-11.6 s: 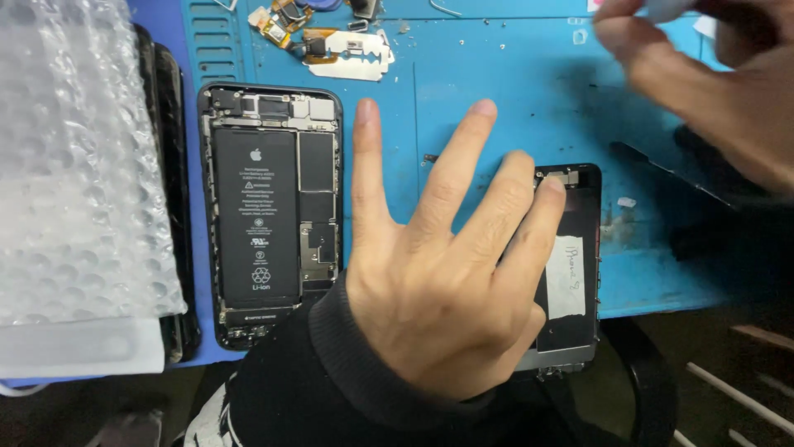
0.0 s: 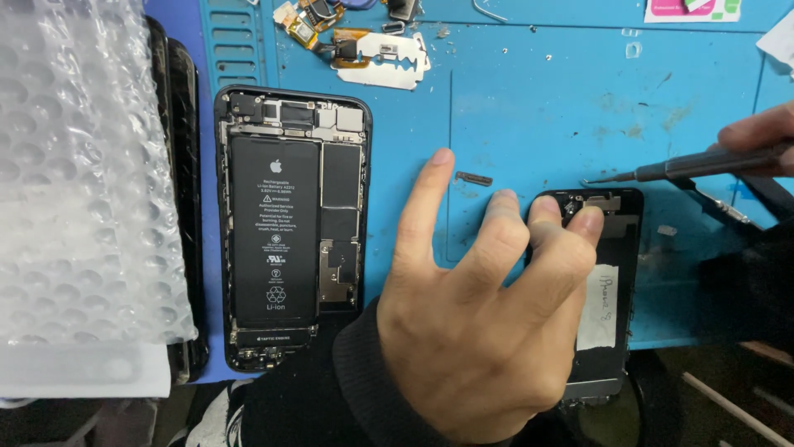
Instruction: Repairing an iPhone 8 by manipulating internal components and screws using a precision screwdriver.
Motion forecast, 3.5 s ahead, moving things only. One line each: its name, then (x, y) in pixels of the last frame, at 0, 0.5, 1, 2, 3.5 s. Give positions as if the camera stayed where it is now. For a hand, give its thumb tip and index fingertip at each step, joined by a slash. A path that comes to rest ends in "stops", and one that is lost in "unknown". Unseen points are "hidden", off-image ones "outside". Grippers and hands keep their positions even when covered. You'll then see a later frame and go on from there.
gray precision screwdriver: hidden hidden hidden (672, 198) (714, 208)
left hand: (585, 275)/(583, 211) (584, 276)/(583, 208) (577, 279)/(580, 211) (566, 275)/(560, 212) (586, 261)/(575, 211)

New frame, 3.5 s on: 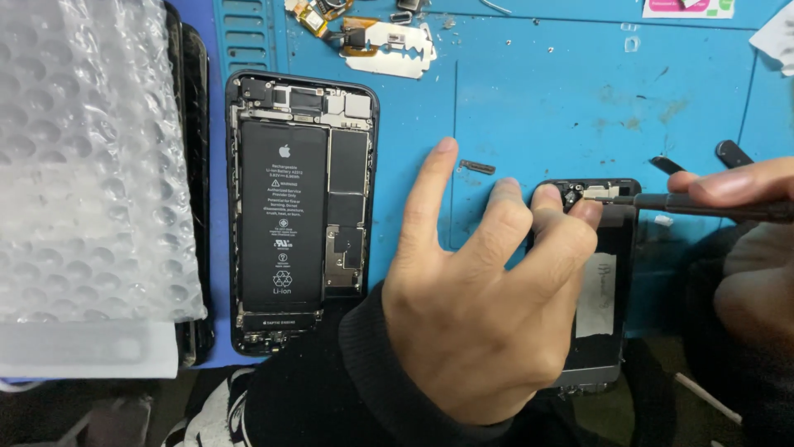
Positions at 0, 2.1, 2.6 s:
gray precision screwdriver: (707, 206) (702, 198) (643, 185)
left hand: (586, 249)/(576, 201) (571, 261)/(571, 209) (562, 263)/(562, 208)
right hand: (689, 286)/(701, 197) (622, 198)/(603, 173) (619, 197)/(589, 167)

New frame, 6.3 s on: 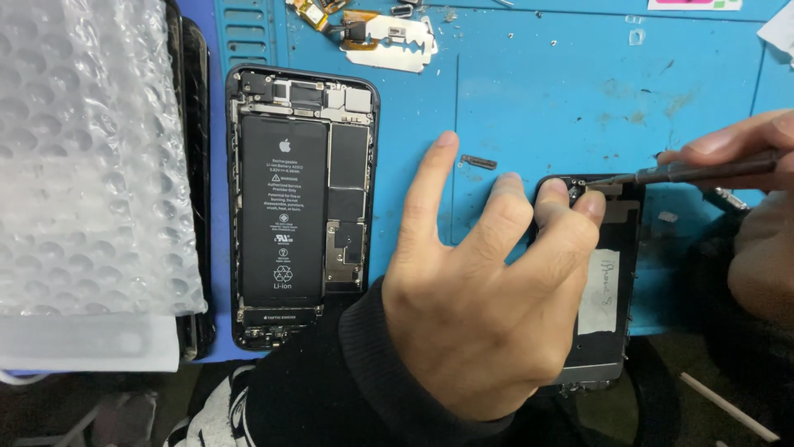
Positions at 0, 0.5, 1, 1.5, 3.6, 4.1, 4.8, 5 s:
gray precision screwdriver: (705, 170) (706, 181) (706, 189) (712, 190) outside (671, 58) (673, 38) (649, 40)
left hand: (576, 257)/(576, 201) (580, 258)/(584, 197) (585, 260)/(585, 196) (593, 256)/(589, 199) (582, 290)/(603, 210) (582, 277)/(594, 198) (582, 280)/(589, 198) (586, 271)/(590, 198)
right hand: (747, 144)/(707, 154) outside/(751, 158) (746, 223)/(740, 187) (777, 208)/(748, 202) (718, 109)/(700, 64) (614, 48)/(579, 28) (605, 44)/(585, 25) (607, 52)/(581, 27)

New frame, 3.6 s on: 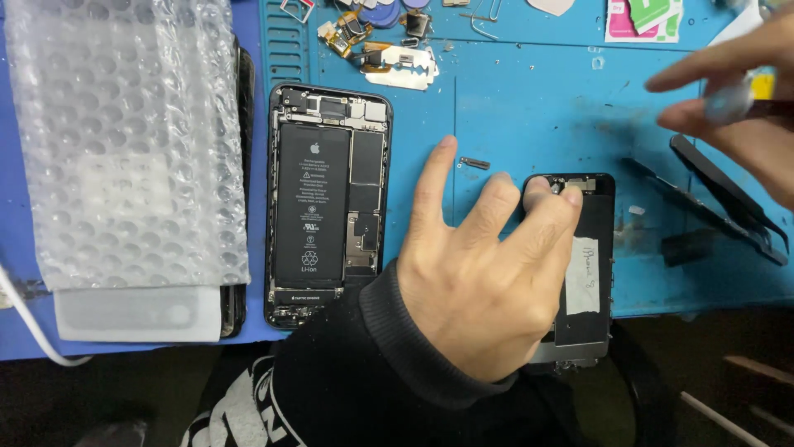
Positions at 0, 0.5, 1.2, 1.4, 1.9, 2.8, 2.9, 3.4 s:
gray precision screwdriver: (759, 107) (611, 75) (612, 61) (595, 63) (575, 80) (658, 222) (647, 221) (619, 236)
left hand: (555, 248)/(566, 184) (554, 238)/(559, 176) (555, 241)/(555, 177) (557, 234)/(557, 177) (547, 265)/(556, 193) (555, 293)/(556, 209) (552, 269)/(553, 203) (548, 219)/(542, 198)
right hand: (662, 120)/(643, 85) (570, 70)/(541, 55) (563, 67)/(546, 53) (565, 73)/(543, 55) (561, 97)/(534, 49) (584, 200)/(594, 173) (579, 199)/(587, 174) (582, 207)/(573, 177)

